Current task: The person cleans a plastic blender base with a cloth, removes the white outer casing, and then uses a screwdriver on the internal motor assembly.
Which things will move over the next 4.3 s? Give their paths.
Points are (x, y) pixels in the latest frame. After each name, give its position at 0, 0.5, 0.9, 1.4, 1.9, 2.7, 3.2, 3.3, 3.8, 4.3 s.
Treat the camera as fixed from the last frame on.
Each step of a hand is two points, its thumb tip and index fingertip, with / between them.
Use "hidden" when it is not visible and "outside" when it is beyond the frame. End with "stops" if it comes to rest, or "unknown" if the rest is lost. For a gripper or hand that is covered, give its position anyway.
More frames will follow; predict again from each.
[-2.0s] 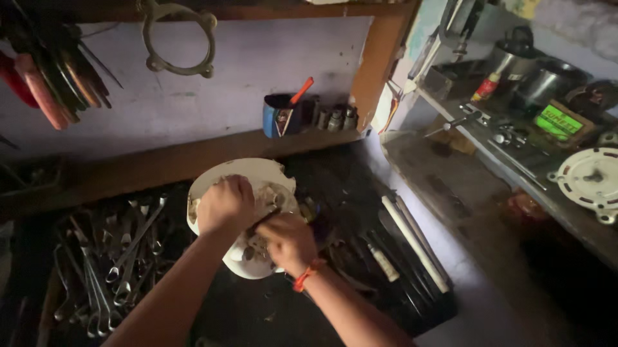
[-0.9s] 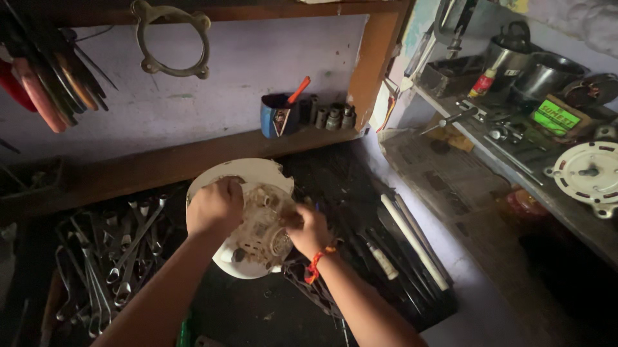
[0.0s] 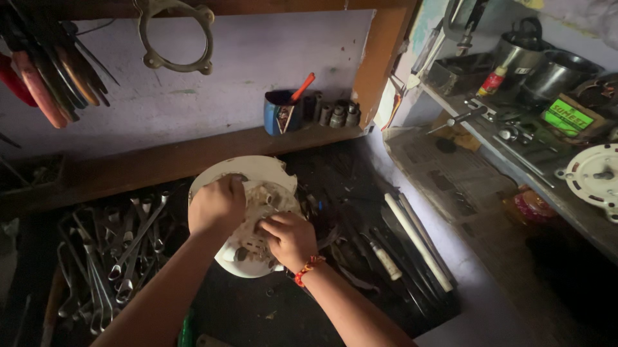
dirty white plastic blender base cover: (253, 229) (249, 235) (252, 236) (243, 247) (251, 242) (279, 231) (273, 231) stops
dark cleaning cloth: (326, 255) (315, 268) (314, 273) (319, 276) (314, 270) (323, 271) (318, 275) (319, 278) (314, 277) (315, 272)
left hand: (233, 177)/(236, 188) (215, 193)/(216, 206) (215, 201)/(217, 209) (209, 221)/(213, 221) (256, 233)/(238, 225) (273, 226)/(261, 200) (268, 221)/(249, 205) (267, 223)/(247, 205) (272, 221)/(253, 205) (268, 220)/(250, 198)
right hand: (269, 229)/(261, 224) (316, 220)/(313, 209) (312, 233)/(312, 224) (314, 218)/(314, 205) (310, 220)/(311, 209) (318, 190)/(312, 180) (304, 183)/(304, 178) (301, 184)/(301, 179) (294, 187)/(292, 184) (277, 187)/(282, 183)

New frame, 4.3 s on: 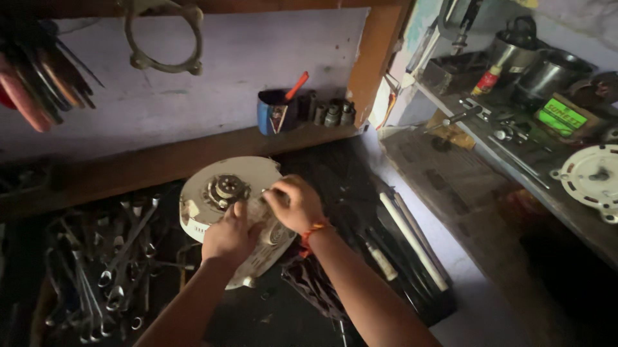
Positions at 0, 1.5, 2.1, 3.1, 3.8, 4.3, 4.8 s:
dirty white plastic blender base cover: (265, 239) (260, 235) (261, 232) (255, 247) (257, 237) stops
left hand: (262, 225)/(242, 203) (258, 223)/(234, 210) (259, 224)/(236, 207) (256, 225)/(234, 208) (255, 235)/(230, 211) (259, 237)/(236, 210) (256, 238)/(234, 206)
right hand: (270, 192)/(276, 188) (276, 201)/(278, 187) (276, 197)/(284, 187) (258, 206)/(260, 197) (267, 204)/(266, 188) (289, 199)/(291, 201) (269, 226)/(274, 222)

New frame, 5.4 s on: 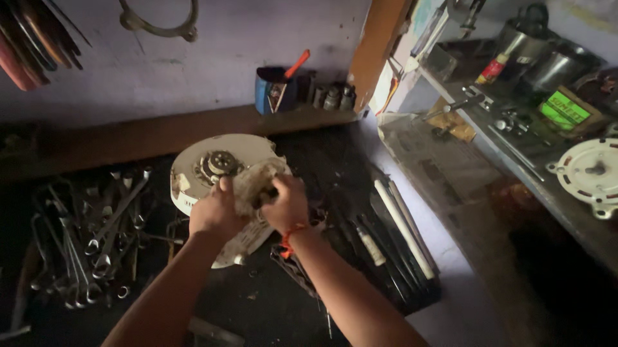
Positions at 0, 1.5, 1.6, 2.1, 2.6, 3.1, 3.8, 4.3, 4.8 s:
dark cleaning cloth: (297, 258) (311, 235) (311, 235) (300, 247) (311, 234) (297, 251) (293, 253) (310, 238) (296, 252)
right hand: (263, 193)/(272, 179) (250, 204)/(271, 183) (250, 204)/(271, 183) (256, 195)/(268, 190) (248, 211)/(264, 187) (258, 191)/(274, 186) (262, 194)/(275, 184) (254, 205)/(274, 184) (271, 194)/(282, 181)

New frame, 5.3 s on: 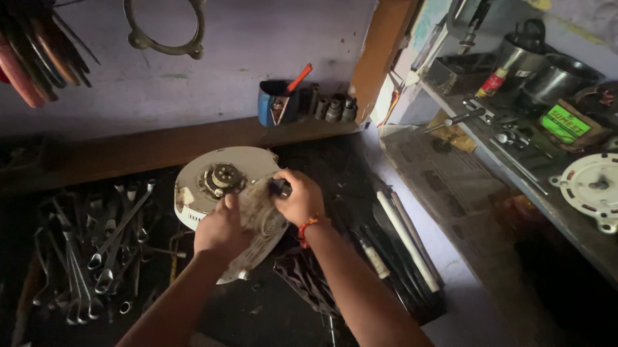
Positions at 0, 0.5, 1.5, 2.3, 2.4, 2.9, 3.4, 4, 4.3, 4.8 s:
right hand: (275, 192)/(279, 174) (292, 198)/(295, 187) (275, 208)/(283, 186) (287, 193)/(287, 191) (281, 196)/(282, 186) (285, 194)/(280, 189) (284, 192)/(278, 188) (274, 187)/(281, 178) (256, 203)/(255, 186) (255, 206)/(250, 191)

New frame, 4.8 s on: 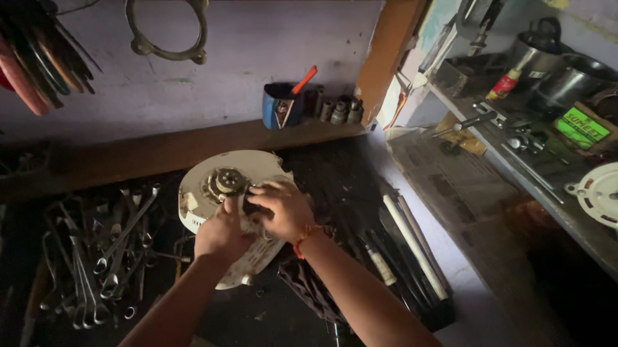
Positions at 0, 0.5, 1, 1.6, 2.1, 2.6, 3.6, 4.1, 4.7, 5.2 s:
dark cleaning cloth: (306, 280) (309, 278) (304, 280) (310, 282) (302, 282) (311, 281) (308, 281) (299, 280) (308, 256) (308, 281)
left hand: (254, 237)/(231, 204) (255, 236)/(230, 199) (262, 240)/(244, 206) (264, 231)/(243, 201) (255, 231)/(236, 203) (264, 229)/(244, 206) (261, 229)/(238, 196) (254, 227)/(231, 195) (246, 232)/(226, 199) (254, 239)/(234, 207)
right hand: (258, 211)/(252, 196) (265, 186)/(267, 177) (268, 181)/(271, 176) (272, 179)/(274, 180) (246, 191)/(262, 178) (279, 173)/(284, 181) (275, 179)/(283, 181) (265, 206)/(261, 193) (237, 211)/(263, 177) (286, 176)/(284, 182)

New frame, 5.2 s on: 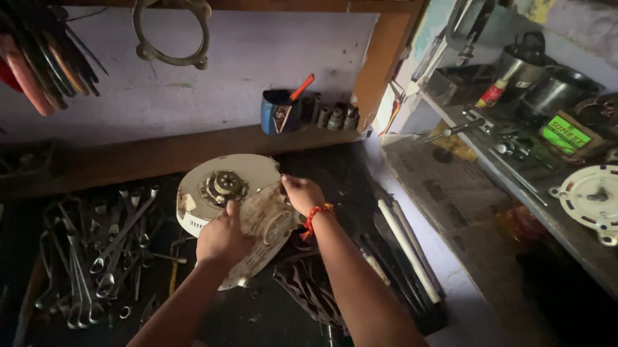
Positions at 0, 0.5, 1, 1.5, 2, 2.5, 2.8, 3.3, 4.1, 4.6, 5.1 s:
dark cleaning cloth: (307, 282) (302, 276) (322, 262) (319, 266) (306, 283) (312, 285) (311, 285) (322, 266) (286, 267) (287, 250) (284, 253)
left hand: (253, 240)/(234, 209) (253, 238)/(228, 210) (239, 239)/(232, 210) (249, 223)/(237, 211) (248, 242)/(235, 213) (250, 242)/(232, 209) (250, 241)/(231, 213) (251, 242)/(231, 210) (249, 238)/(234, 210) (259, 238)/(237, 213) (256, 244)/(241, 215)
right hand: (285, 179)/(283, 185) (281, 209)/(284, 201) (247, 230)/(266, 214) (249, 219)/(279, 203) (268, 230)/(290, 190) (287, 233)/(290, 206) (299, 261)/(303, 237) (327, 217)/(330, 218) (256, 218)/(250, 200) (264, 184)/(267, 172) (261, 191)/(263, 185)

